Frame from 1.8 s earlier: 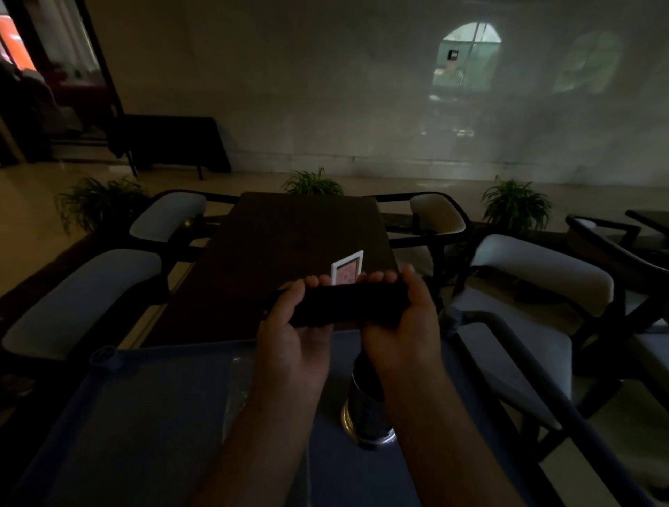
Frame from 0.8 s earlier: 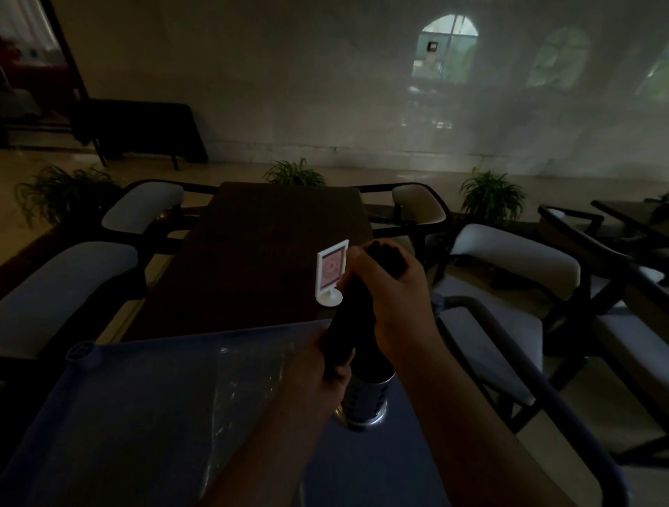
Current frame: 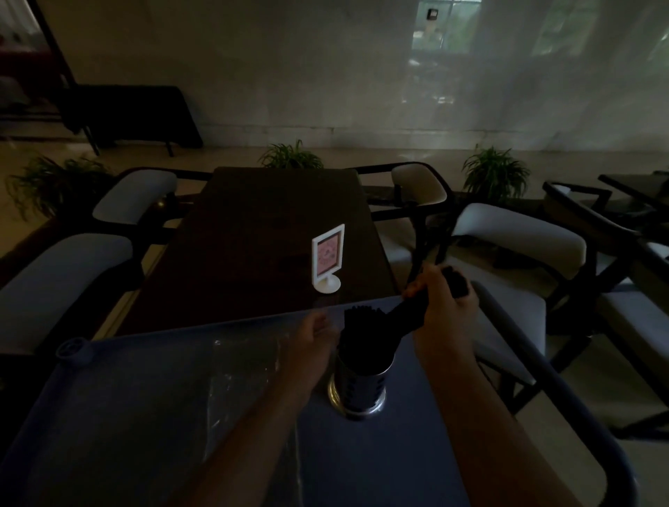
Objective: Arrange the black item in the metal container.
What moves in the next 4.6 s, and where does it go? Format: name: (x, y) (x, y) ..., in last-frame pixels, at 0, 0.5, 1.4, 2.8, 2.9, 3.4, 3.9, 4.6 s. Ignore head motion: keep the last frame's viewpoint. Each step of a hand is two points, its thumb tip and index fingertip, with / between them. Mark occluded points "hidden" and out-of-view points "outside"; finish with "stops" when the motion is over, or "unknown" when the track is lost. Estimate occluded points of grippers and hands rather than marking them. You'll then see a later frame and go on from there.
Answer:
bundle of black straws: (410, 312) (410, 337) (380, 348) (354, 347) (354, 346) (327, 306) (324, 277) (397, 303)
left hand: (337, 328)/(333, 312) (348, 350)/(349, 332) (352, 362)/(345, 330) (361, 337)/(360, 329) (361, 333)/(362, 328) (323, 261)/(328, 255) (276, 236)/(269, 227) (295, 280)/(326, 276)
right hand: (426, 268)/(426, 269) (423, 298)/(421, 301) (376, 342)/(383, 321) (365, 351)/(369, 333) (365, 353)/(370, 332) (386, 325)/(401, 295) (324, 340)/(316, 319) (424, 257)/(428, 254)

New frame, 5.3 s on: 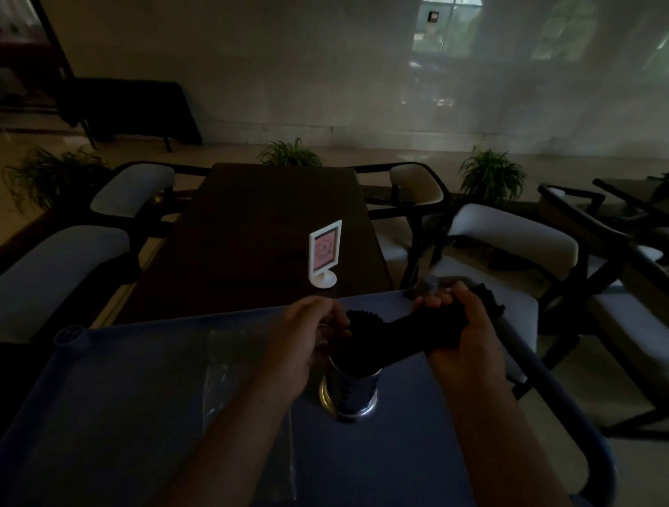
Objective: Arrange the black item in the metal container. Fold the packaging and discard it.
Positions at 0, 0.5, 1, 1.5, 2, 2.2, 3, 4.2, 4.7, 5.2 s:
bundle of black straws: (416, 330) (399, 376) (391, 361) (405, 333) (407, 314) (390, 329) (351, 337) (365, 338) stops
clear plastic packaging bag: (238, 397) (238, 397) (238, 397) (238, 397) (238, 397) (238, 397) (238, 397) (238, 397) (238, 397) (244, 411)
left hand: (331, 302)/(344, 307) (350, 333)/(338, 314) (342, 346)/(342, 329) (337, 345)/(343, 335) (343, 342)/(347, 328) (341, 344)/(344, 327) (368, 360)/(346, 307) (332, 344)/(309, 315) (222, 352)/(220, 332) (215, 404)/(211, 395)
right hand: (450, 284)/(449, 285) (416, 340)/(425, 347) (413, 327)/(417, 334) (420, 303)/(418, 304) (387, 304)/(392, 305) (374, 325)/(383, 306) (361, 324)/(360, 304) (374, 318)/(381, 288) (282, 350)/(280, 328) (287, 407)/(290, 404)

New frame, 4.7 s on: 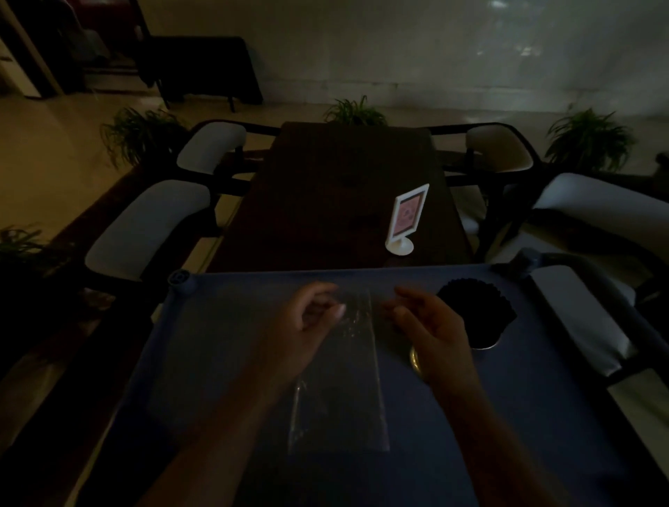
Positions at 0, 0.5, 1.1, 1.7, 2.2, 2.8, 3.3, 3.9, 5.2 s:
clear plastic packaging bag: (341, 371) (337, 364) (338, 357) (348, 316) (352, 322) (343, 329) (347, 325) (340, 310) (345, 348)
left hand: (340, 307)/(337, 287) (312, 354)/(307, 345) (306, 361)/(302, 362) (289, 313)/(295, 317) (285, 306)/(301, 308) (294, 305)/(297, 277) (303, 309)/(310, 314) (282, 300)/(299, 284) (320, 358)/(324, 352)
right hand: (398, 312)/(397, 290) (376, 366)/(378, 364) (380, 361)/(381, 359) (396, 314)/(385, 312) (411, 302)/(400, 305) (386, 298)/(396, 252) (392, 301)/(382, 291) (397, 292)/(384, 283) (378, 308)/(364, 279)

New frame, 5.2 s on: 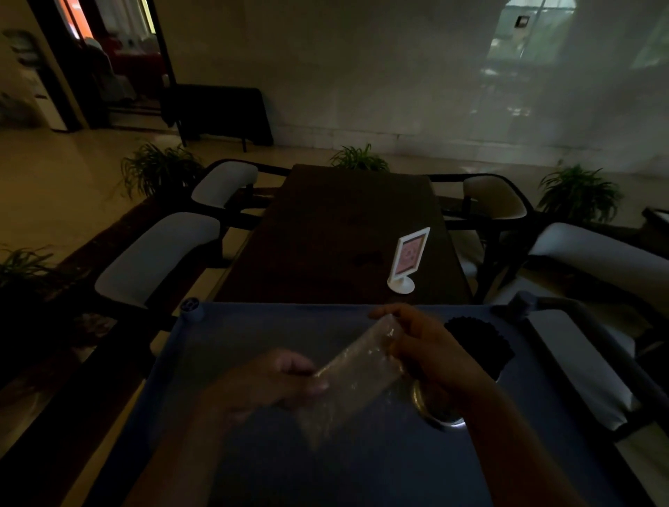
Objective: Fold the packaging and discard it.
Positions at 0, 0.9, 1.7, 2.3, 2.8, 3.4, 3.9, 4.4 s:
clear plastic packaging bag: (353, 376) (352, 366) (359, 365) (353, 375) (274, 373) outside outside outside
left hand: (330, 385)/(332, 381) (336, 343)/(344, 333) (340, 343)/(346, 330) (353, 360)/(350, 353) (269, 375)/(237, 340) outside outside outside
right hand: (385, 340)/(373, 312) (366, 349)/(355, 346) (387, 345)/(373, 339) (363, 362)/(362, 354) (328, 367)/(319, 358) outside outside outside

